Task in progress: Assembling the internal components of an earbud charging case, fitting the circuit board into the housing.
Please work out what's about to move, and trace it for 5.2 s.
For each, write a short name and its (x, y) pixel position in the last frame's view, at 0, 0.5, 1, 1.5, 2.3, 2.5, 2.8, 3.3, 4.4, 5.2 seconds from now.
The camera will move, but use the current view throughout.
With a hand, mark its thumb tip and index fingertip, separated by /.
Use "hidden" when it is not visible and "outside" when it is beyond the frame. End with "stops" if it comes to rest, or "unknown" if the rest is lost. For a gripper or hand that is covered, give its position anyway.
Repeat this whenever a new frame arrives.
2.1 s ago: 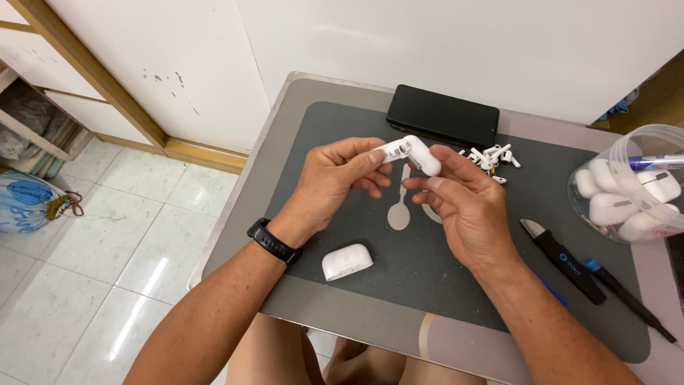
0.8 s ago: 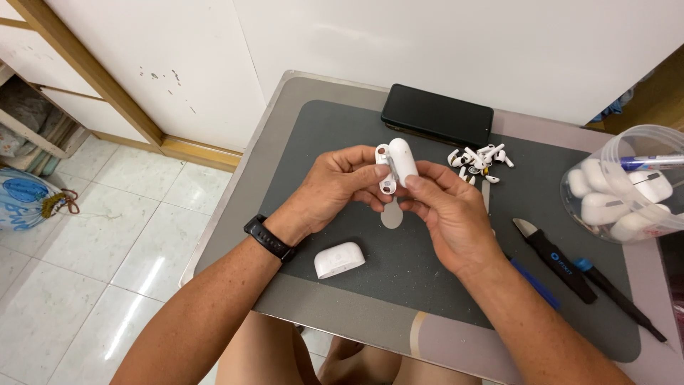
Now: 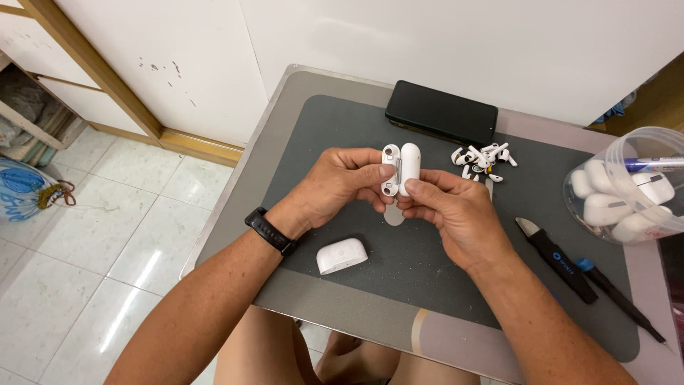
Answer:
white inner earbud tray: (390, 170) (388, 171) (390, 171) (388, 164) (388, 172) (390, 171) (392, 170) (393, 172) (396, 180) (359, 306)
white charging case lid: (409, 169) (406, 172) (410, 172) (412, 167) (408, 170) (407, 169) (407, 168) (405, 169) (402, 173) (362, 297)
left hand: (394, 169)/(403, 164) (397, 179)/(401, 170) (398, 176)/(402, 164) (393, 167)/(402, 161) (394, 175)/(400, 151) (394, 176)/(401, 148) (394, 177)/(398, 141) (394, 178)/(396, 135) (400, 187)/(401, 156) (368, 315)/(368, 279)
right hand: (411, 184)/(407, 179) (403, 189)/(400, 184) (402, 191)/(406, 185) (407, 185)/(409, 179) (406, 188)/(404, 169) (408, 188)/(411, 157) (411, 184)/(409, 158) (417, 181)/(407, 150) (411, 195)/(403, 162) (384, 326)/(382, 286)

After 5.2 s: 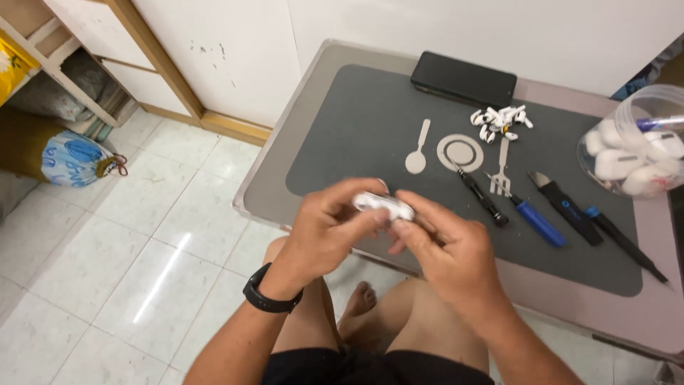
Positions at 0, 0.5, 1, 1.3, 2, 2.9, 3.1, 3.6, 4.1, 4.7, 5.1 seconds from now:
white inner earbud tray: (382, 210) (301, 171) (311, 152) (308, 150) (333, 171) (339, 165) (343, 169) (355, 170) (367, 160) (371, 155) (372, 161)
white charging case lid: (385, 202) (302, 167) (310, 147) (306, 146) (331, 166) (335, 160) (338, 164) (349, 167) (361, 161) (364, 157) (366, 165)
white charging case bottom housing: (366, 193) (366, 193) (363, 191) (367, 184) (364, 182) (361, 181) (373, 175) (374, 166) (381, 152) (380, 152) (379, 159)
left hand: (389, 215)/(390, 186) (282, 174)/(287, 161) (296, 156)/(299, 141) (291, 151)/(293, 142) (325, 179)/(317, 158) (328, 169)/(322, 159) (344, 176)/(329, 172) (364, 173)/(353, 192) (370, 158)/(345, 144) (382, 162)/(351, 130) (363, 162)/(350, 131)
right hand: (402, 227)/(402, 194) (283, 260)/(259, 226) (366, 204)/(353, 180) (362, 191)/(359, 172) (372, 187)/(363, 166) (370, 188)/(362, 163) (377, 182)/(371, 156) (381, 175)/(375, 150) (392, 163)/(391, 136) (389, 167)/(382, 134) (391, 170)/(378, 143)

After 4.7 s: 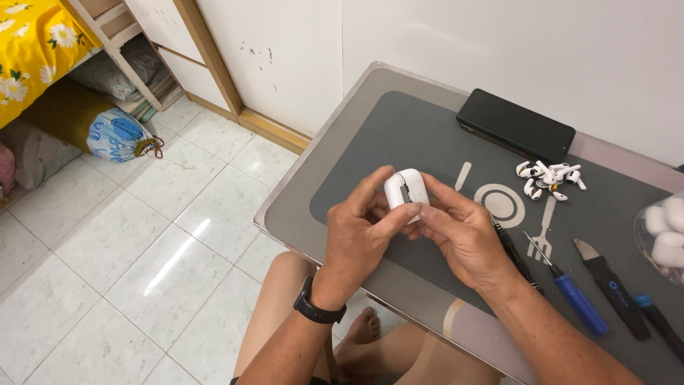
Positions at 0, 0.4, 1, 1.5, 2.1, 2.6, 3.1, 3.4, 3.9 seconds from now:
white inner earbud tray: (404, 195) (405, 201) (394, 242) (389, 252) (392, 234) (394, 221) (389, 216) (386, 213) (380, 214)
white charging case lid: (397, 196) (397, 204) (392, 249) (389, 258) (390, 215) (393, 204) (385, 205) (382, 200) (376, 199)
white charging case bottom housing: (414, 191) (412, 199) (396, 231) (389, 242) (402, 221) (395, 229) (389, 218) (388, 221) (383, 222)
left hand: (415, 207)/(388, 166) (395, 202)/(387, 167) (389, 263)/(398, 203) (386, 279)/(382, 233) (386, 205)/(383, 230) (385, 193)/(391, 216) (364, 208)/(378, 210) (355, 195)/(360, 229) (352, 188)/(360, 217)
right hand: (422, 210)/(418, 173) (423, 215)/(413, 181) (394, 263)/(399, 210) (391, 261)/(390, 222) (402, 224)/(397, 206) (396, 240)/(396, 217) (391, 225)/(391, 220) (394, 230)/(396, 228) (400, 234)/(389, 217)

